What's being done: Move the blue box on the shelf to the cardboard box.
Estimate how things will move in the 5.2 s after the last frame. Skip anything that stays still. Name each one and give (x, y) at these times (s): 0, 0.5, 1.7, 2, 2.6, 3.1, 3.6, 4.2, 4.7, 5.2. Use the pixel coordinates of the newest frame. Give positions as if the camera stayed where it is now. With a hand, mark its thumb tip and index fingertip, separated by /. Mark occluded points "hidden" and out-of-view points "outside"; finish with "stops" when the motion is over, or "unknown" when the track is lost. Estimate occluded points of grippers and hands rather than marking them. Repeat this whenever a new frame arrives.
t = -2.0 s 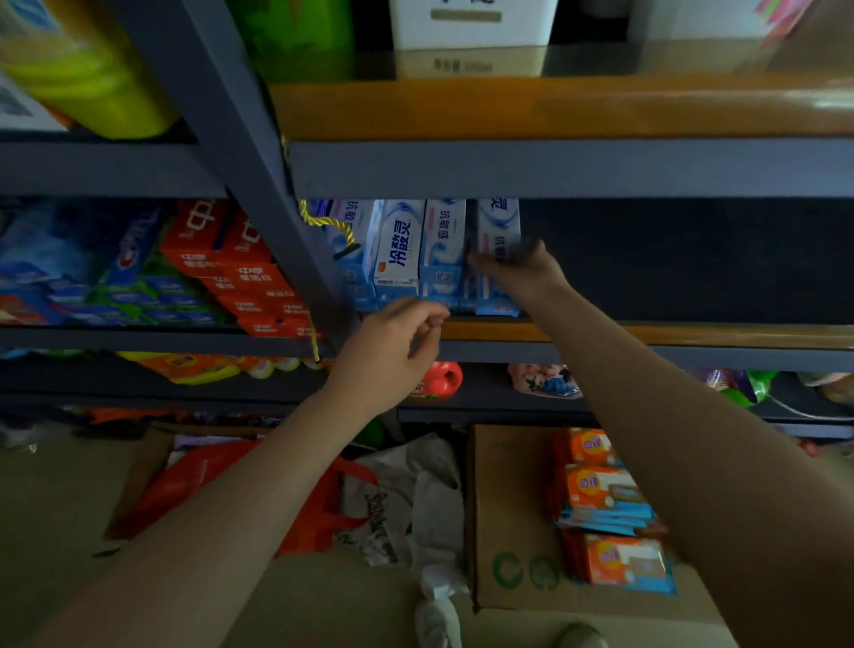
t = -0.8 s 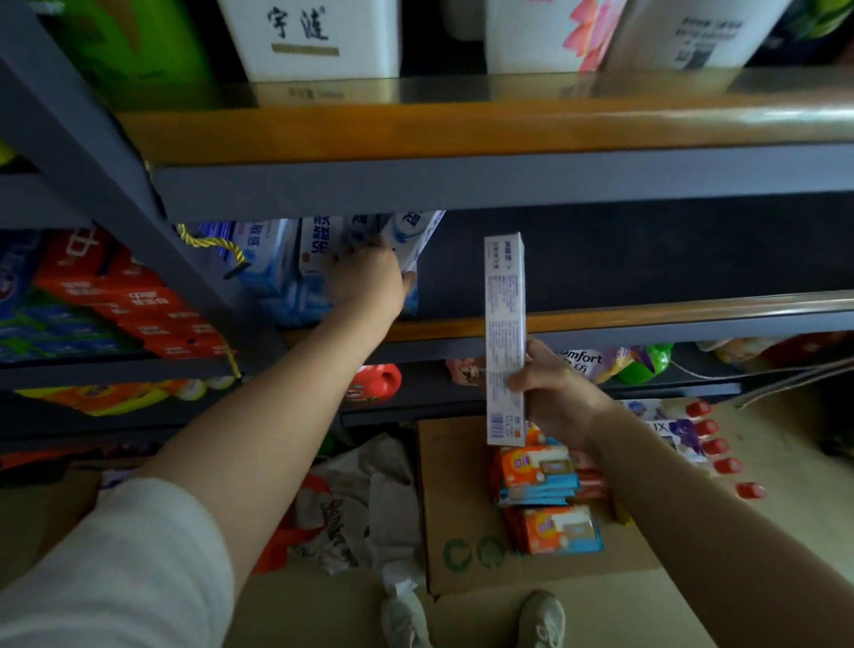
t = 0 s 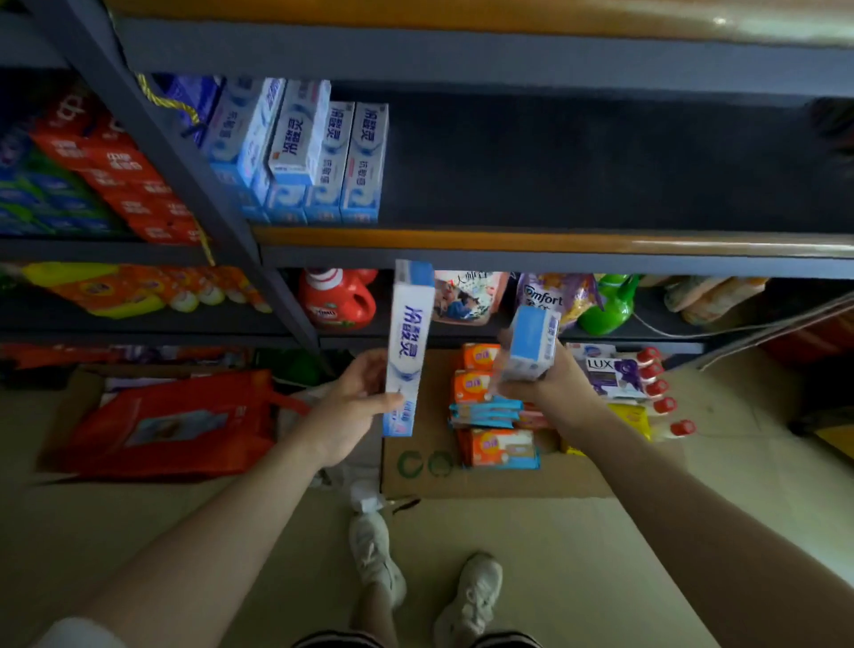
blue and white toothpaste box: (530, 342) (541, 419) (490, 433) (455, 433) (428, 417) (439, 417) (442, 413) (440, 384) stops
blue and white toothpaste box: (407, 347) (450, 398) (397, 436) (390, 427) (400, 413) (421, 420) (421, 410) (423, 383) (414, 387) (414, 387)
blue and white toothpaste box: (366, 160) (366, 160) (366, 160) (366, 160) (366, 160) (366, 160) (366, 160) (366, 160) (366, 160) (408, 171)
left hand: (406, 404)/(403, 360) (473, 441)/(471, 409) (393, 402)/(414, 424) (396, 427)/(406, 438) (395, 416)/(398, 398) (418, 425)/(415, 400) (439, 489)/(429, 424) (428, 431)/(420, 382) (299, 276)/(305, 249) (358, 221)/(337, 181)
right hand: (495, 388)/(499, 344) (545, 375)/(511, 400) (483, 397)/(468, 423) (445, 423)/(443, 427) (431, 416)/(439, 414) (467, 422)/(458, 391) (490, 425)/(466, 390) (470, 384)/(460, 361) (344, 223)/(344, 182) (397, 190)/(410, 184)

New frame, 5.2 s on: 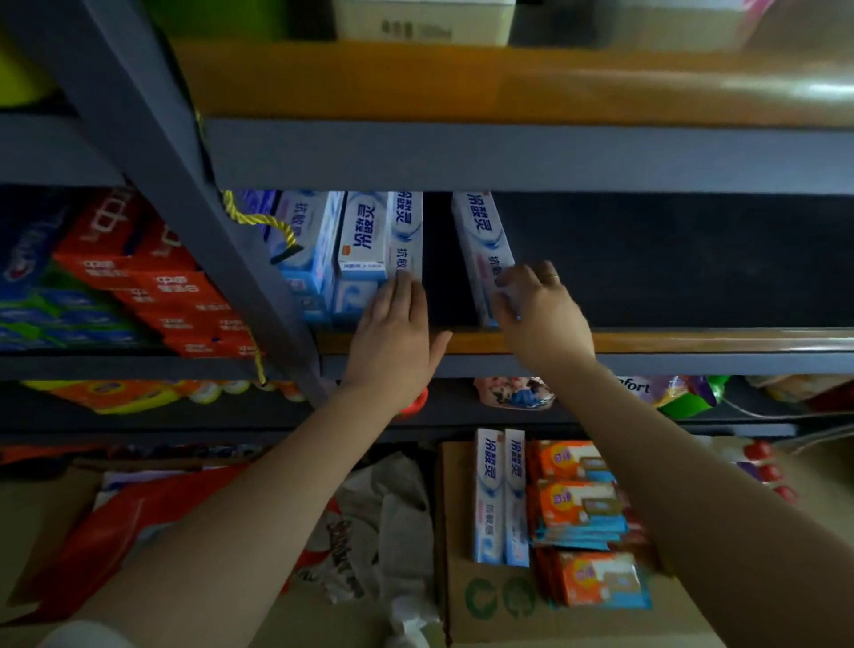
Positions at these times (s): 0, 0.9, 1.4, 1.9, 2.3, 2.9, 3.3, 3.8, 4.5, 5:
blue and white toothpaste box: (483, 254) (585, 343) (667, 454) (728, 544) (712, 593) (614, 609) (578, 611) (575, 610) (580, 564) (530, 536)
blue and white toothpaste box: (406, 247) (485, 248) (592, 452) (618, 527) (588, 582) (513, 590) (485, 584) (511, 618) (487, 529) (480, 512)
left hand: (445, 325)/(414, 275) (474, 286)/(442, 232) (606, 461)/(610, 431) (634, 608)/(630, 539) (635, 617)/(603, 546) (556, 589)/(529, 577) (515, 593)/(507, 562) (523, 583)/(525, 595) (499, 530)/(469, 514) (501, 516)/(470, 504)
right hand: (493, 289)/(502, 277) (596, 337)/(576, 362) (712, 439)/(637, 448) (722, 619)/(728, 557) (709, 629)/(709, 567) (614, 600)/(598, 582) (546, 590)/(546, 588) (561, 567)/(549, 578) (567, 551)/(586, 545) (518, 551)/(553, 498)

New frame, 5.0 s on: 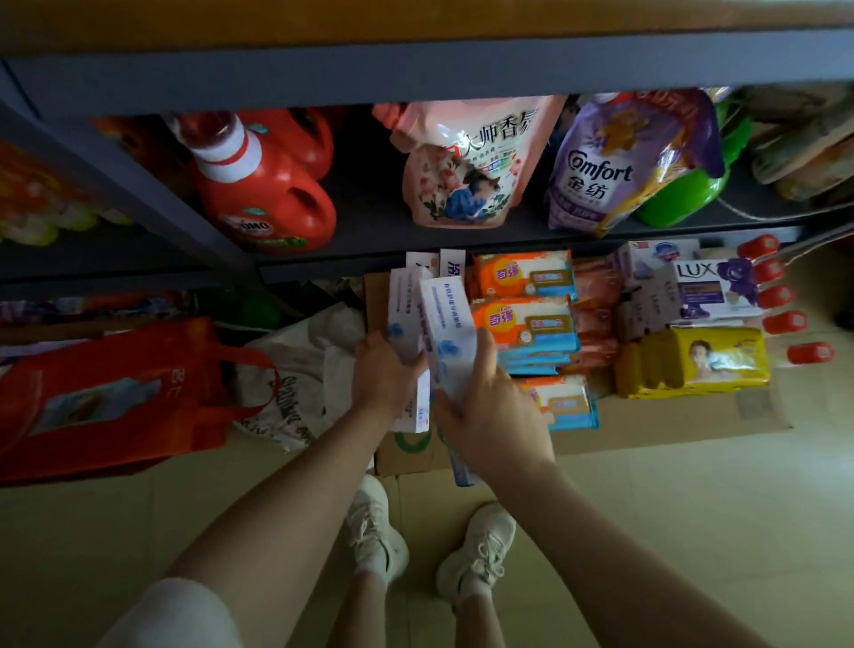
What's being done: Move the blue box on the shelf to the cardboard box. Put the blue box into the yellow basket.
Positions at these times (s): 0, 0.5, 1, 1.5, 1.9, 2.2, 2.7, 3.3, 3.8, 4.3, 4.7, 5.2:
blue and white toothpaste box: (455, 363) (448, 341) (450, 325) (441, 327) stops
blue and white toothpaste box: (407, 347) (411, 331) (413, 343) (403, 319) (398, 337) stops
open-ended blue and white toothpaste box: outside outside outside outside outside outside outside outside (215, 200) (71, 476) outside hidden
left hand: (431, 350)/(397, 341) (412, 352)/(396, 309) (411, 369)/(392, 319) (407, 329)/(380, 297) (219, 240)/(244, 225) outside outside outside unknown
right hand: (433, 380)/(484, 315) (423, 402)/(453, 354) (467, 411)/(446, 351) (454, 313)/(440, 307) (181, 87)/(176, 87) outside outside (198, 105)/(274, 19) (285, 300)/(311, 178) (116, 564)/(167, 325) outside/(24, 595) unknown

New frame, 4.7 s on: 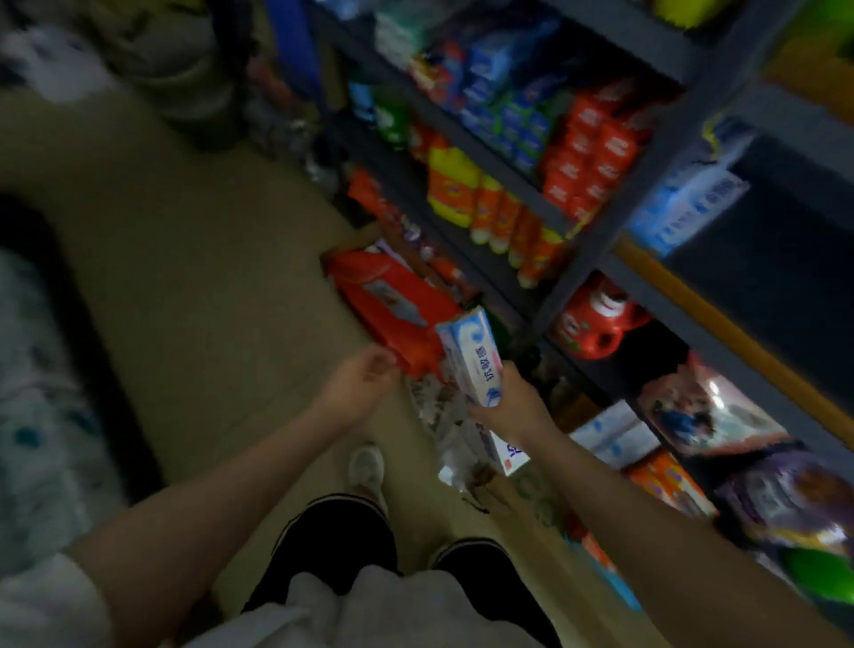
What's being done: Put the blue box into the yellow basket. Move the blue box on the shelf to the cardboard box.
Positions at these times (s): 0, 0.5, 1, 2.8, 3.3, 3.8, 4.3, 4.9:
open-ended blue and white toothpaste box: (483, 387) (200, 200) (207, 106) (171, 27) outside outside hidden hidden
left hand: (395, 370)/(397, 367) (79, 309)/(85, 309) (45, 79)/(54, 80) outside outside outside (186, 26)/(195, 37) (232, 161)/(242, 176)
right hand: (463, 406)/(487, 373) (181, 220)/(209, 196) (203, 125)/(216, 106) (164, 27)/(184, 41) outside (112, 9)/(121, 19) (102, 40)/(113, 46) (162, 291)/(170, 297)

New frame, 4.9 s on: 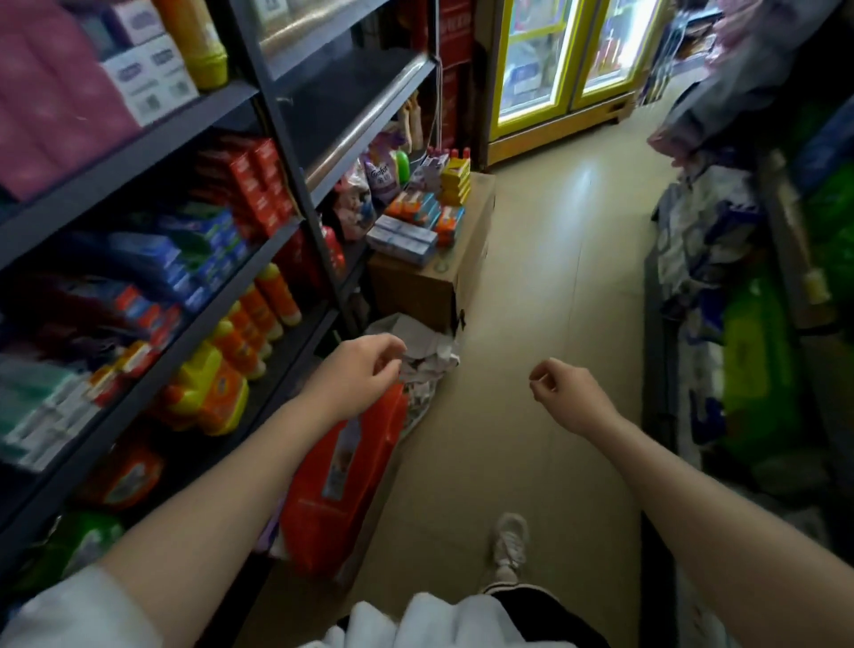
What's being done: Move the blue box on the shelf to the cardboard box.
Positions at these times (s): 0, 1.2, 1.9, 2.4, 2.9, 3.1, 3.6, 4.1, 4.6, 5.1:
blue and white toothpaste box: hidden (273, 161) (273, 161) (277, 164) (351, 135) (371, 128) (399, 154) (418, 168) (409, 206) (404, 213)
left hand: (399, 358)/(406, 346) (356, 138)/(352, 137) (317, 166)/(310, 168) (325, 157)/(318, 160) (348, 122)/(333, 118) (383, 112)/(360, 100) (366, 152)/(364, 150) (401, 176)/(398, 179) (395, 219)/(399, 226) (366, 192)/(360, 194)
right hand: (533, 381)/(530, 382) (408, 138)/(404, 142) (309, 170)/(284, 168) (295, 166)/(288, 153) (383, 151)/(368, 137) (387, 153)/(368, 142) (410, 150)/(397, 158) (421, 158)/(413, 161) (425, 191)/(410, 188) (365, 137)/(355, 142)

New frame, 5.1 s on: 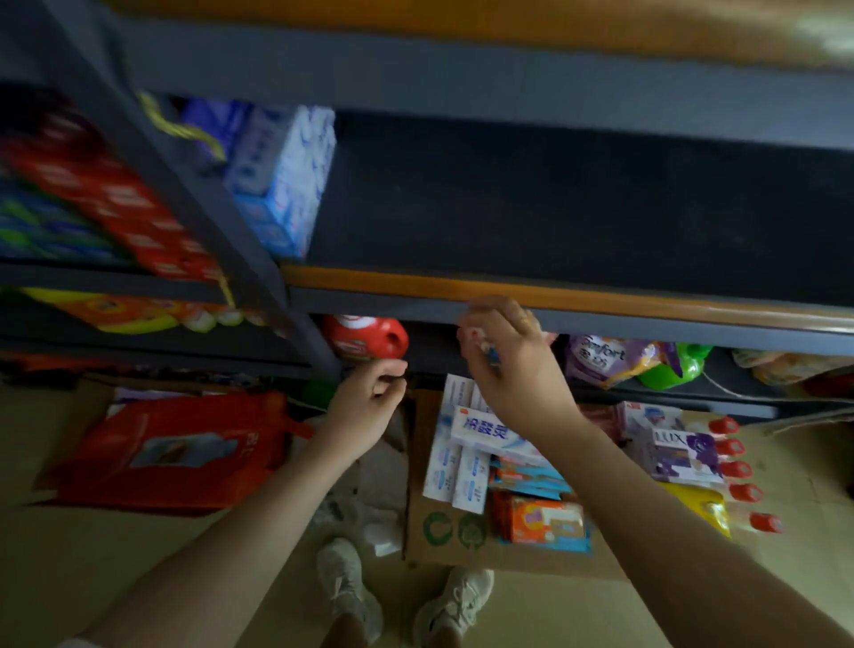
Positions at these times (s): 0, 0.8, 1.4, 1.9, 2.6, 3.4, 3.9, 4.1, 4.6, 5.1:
blue and white toothpaste box: (500, 434) (500, 434) (500, 434) (500, 434) (500, 434) (500, 434) (513, 437) (519, 440) (560, 467) (555, 440)
blue and white toothpaste box: (271, 163) (284, 167) (344, 170) (444, 300) (476, 362) (428, 404) (415, 459) (431, 467) (469, 467) (480, 450)
left hand: (401, 378)/(407, 366) (230, 309)/(243, 286) (260, 311)/(272, 298) (390, 320)/(401, 310) (478, 413)/(461, 356) (407, 381)/(427, 385) (448, 432)/(420, 417) (443, 431)/(440, 431) (472, 446)/(465, 440) (469, 442)/(460, 418)
right hand: (472, 340)/(459, 320) (273, 208)/(277, 164) (286, 166)/(331, 175) (414, 384)/(435, 338) (458, 415)/(480, 381) (467, 463)/(470, 401) (528, 452)/(526, 415) (506, 455)/(516, 405) (550, 469)/(579, 452) (545, 434)/(556, 407)

